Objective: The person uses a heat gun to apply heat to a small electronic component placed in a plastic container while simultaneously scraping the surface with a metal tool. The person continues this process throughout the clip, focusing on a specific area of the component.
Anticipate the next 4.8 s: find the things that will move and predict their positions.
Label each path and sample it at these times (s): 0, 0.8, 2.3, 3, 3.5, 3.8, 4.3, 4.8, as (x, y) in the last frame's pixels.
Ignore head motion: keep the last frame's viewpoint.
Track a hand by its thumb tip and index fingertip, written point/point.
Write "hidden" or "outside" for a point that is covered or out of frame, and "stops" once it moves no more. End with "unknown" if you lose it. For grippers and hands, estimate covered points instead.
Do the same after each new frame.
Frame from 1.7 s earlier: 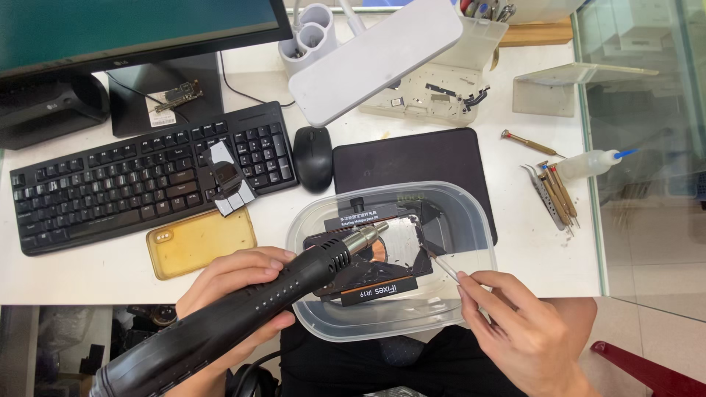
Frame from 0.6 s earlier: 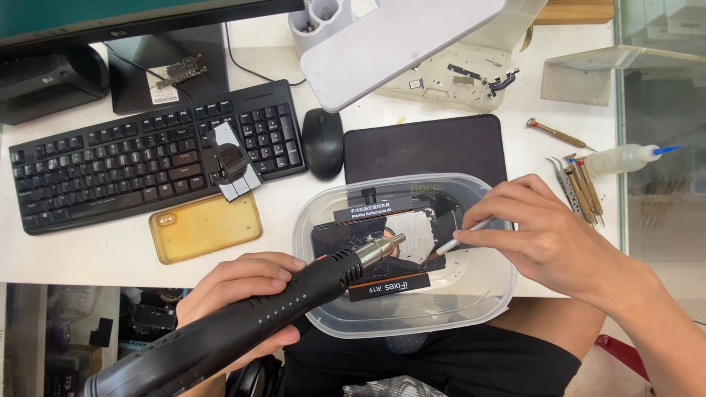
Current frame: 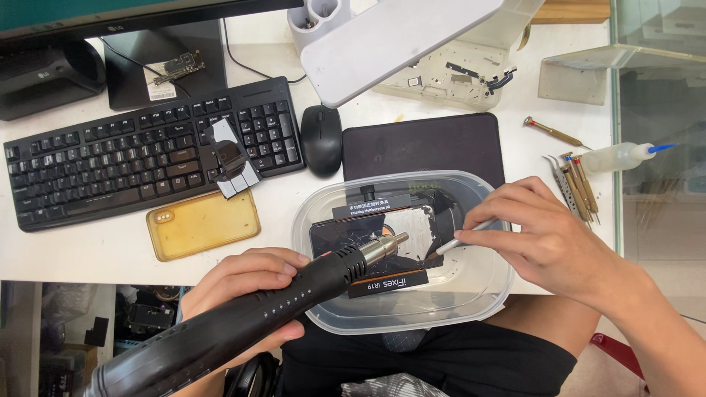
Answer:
silver metal scraper tool: (466, 235) (452, 230) (462, 238) (462, 238) (469, 241) (463, 240) (463, 241) (446, 235)
right hand: (494, 247)/(459, 235) (491, 235)/(446, 228) (496, 244)/(464, 227) (491, 247)/(463, 230) (507, 245)/(469, 230) (507, 248)/(463, 234) (507, 240)/(459, 232) (486, 236)/(440, 234)

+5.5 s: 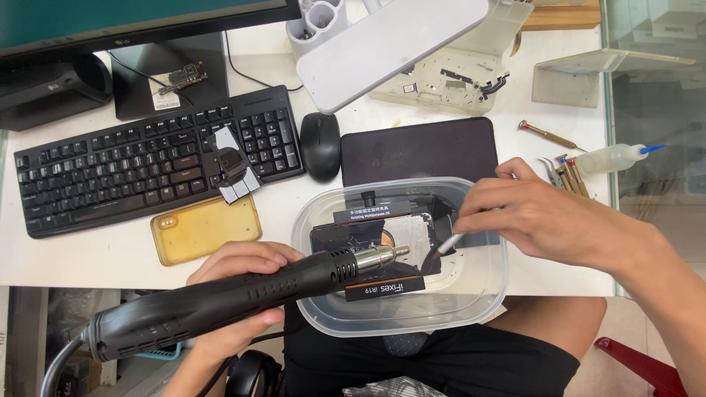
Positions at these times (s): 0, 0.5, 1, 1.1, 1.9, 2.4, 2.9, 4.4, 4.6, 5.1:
black heat gun: (237, 299) (252, 287) (296, 279) (294, 275) (283, 292) (276, 297) (274, 298) (273, 291) (271, 290) (245, 299)
silver metal scraper tool: (461, 234) (488, 233) (475, 226) (471, 228) (473, 232) (477, 233) (477, 234) (478, 234) (491, 238) (558, 260)
cracked black phone in repair clamp: (376, 249) (390, 239) (404, 232) stops
clear plastic container: (399, 257) (413, 243) (418, 239) stops
left hand: (285, 310)/(277, 266) (308, 299)/(295, 257) (347, 289)/(335, 249) (345, 287)/(331, 247) (336, 300)/(322, 258) (332, 303)/(318, 263) (334, 304)/(320, 263) (330, 300)/(317, 258) (329, 301)/(317, 259) (302, 302)/(281, 259)
right hand: (497, 229)/(453, 229) (518, 236)/(487, 233) (502, 235)/(468, 227) (498, 233)/(468, 223) (501, 240)/(472, 229) (506, 244)/(474, 231) (500, 243)/(474, 233) (507, 244)/(476, 231) (515, 245)/(485, 237) (577, 264)/(587, 250)

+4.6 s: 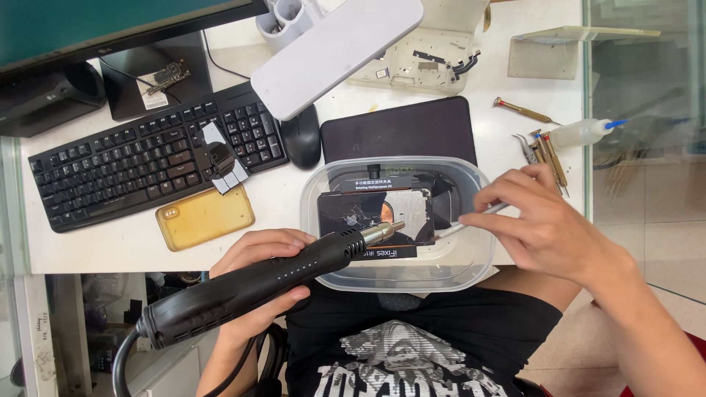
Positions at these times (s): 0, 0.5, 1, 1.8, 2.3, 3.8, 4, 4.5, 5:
black heat gun: (256, 281) (231, 291) (240, 299) (247, 294) (258, 295) (253, 291) (253, 290) (231, 291) (226, 295)
silver metal scraper tool: (468, 222) (532, 241) (460, 181) (451, 197) (449, 198) (443, 207) (447, 206) (486, 225) (483, 258)
cracked black phone in repair clamp: (376, 221) (376, 221) (376, 221) (376, 221) (376, 221) (376, 221) (376, 221) (384, 232) (388, 231)
left hand: (310, 288)/(298, 251) (283, 292)/(263, 253) (299, 300)/(282, 261) (303, 298)/(289, 261) (310, 300)/(297, 264) (303, 297)/(291, 258) (303, 297)/(292, 258) (278, 299)/(264, 257) (274, 302)/(257, 259)
right hand: (492, 228)/(460, 222) (550, 245)/(560, 231) (480, 166)/(485, 140) (459, 179)/(472, 148) (462, 172)/(475, 146) (450, 175)/(462, 159) (452, 180)/(464, 163) (520, 215)/(537, 210) (504, 259)/(513, 257)

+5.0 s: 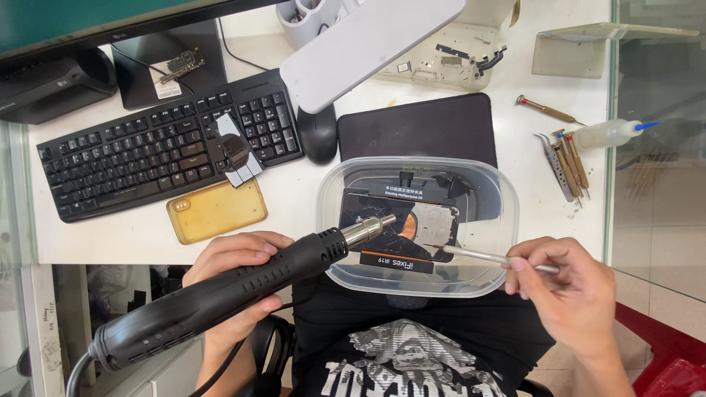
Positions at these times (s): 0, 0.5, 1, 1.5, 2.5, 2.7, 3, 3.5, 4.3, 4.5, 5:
black heat gun: (235, 289) (223, 285) (219, 283) (218, 284) (256, 293) (250, 293) stops
silver metal scraper tool: (494, 258) (482, 251) (433, 227) (476, 225) (464, 229) (462, 227) (453, 217) (449, 217) stops
left hand: (283, 298)/(266, 253) (268, 294)/(249, 248) (268, 291)/(249, 248) (268, 292)/(249, 246) (306, 301)/(293, 261) (300, 300)/(285, 258) stops
right hand: (516, 259)/(525, 258) (498, 259)/(492, 241) (441, 236)/(441, 220) (495, 239)/(495, 222) (487, 231)/(480, 221) (489, 229)/(478, 221) (482, 215)/(470, 210) (476, 213)/(463, 208) (484, 207)/(452, 202) (484, 209)/(448, 202) (482, 209)/(455, 205)

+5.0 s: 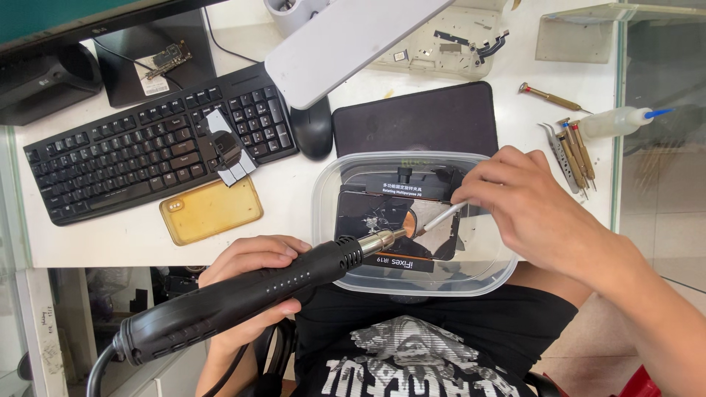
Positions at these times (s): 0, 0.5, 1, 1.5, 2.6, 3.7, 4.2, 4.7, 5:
right hand: (488, 205)/(460, 202) (503, 201)/(475, 201) (500, 208)/(464, 206) (489, 207)/(461, 207) (487, 218)/(459, 216) (458, 204)/(441, 207) (465, 207)/(451, 207) (477, 216)/(453, 214) (479, 217)/(458, 215)

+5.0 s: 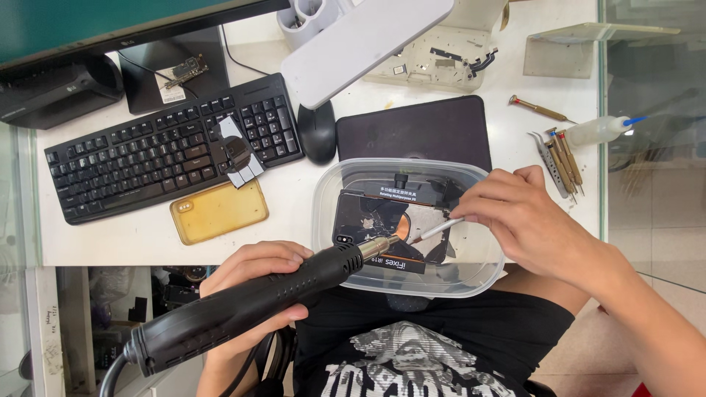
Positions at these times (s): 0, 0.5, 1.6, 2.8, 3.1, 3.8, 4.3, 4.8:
silver metal scraper tool: (450, 222) (456, 222) (452, 245) (452, 237) (455, 238) (466, 253) (464, 243) (459, 245)
right hand: (476, 221)/(455, 218) (479, 220)/(460, 216) (490, 250)/(459, 242) (482, 246)/(456, 235) (493, 249)/(459, 235) (498, 261)/(471, 249) (499, 250)/(471, 239) (495, 255)/(465, 238)

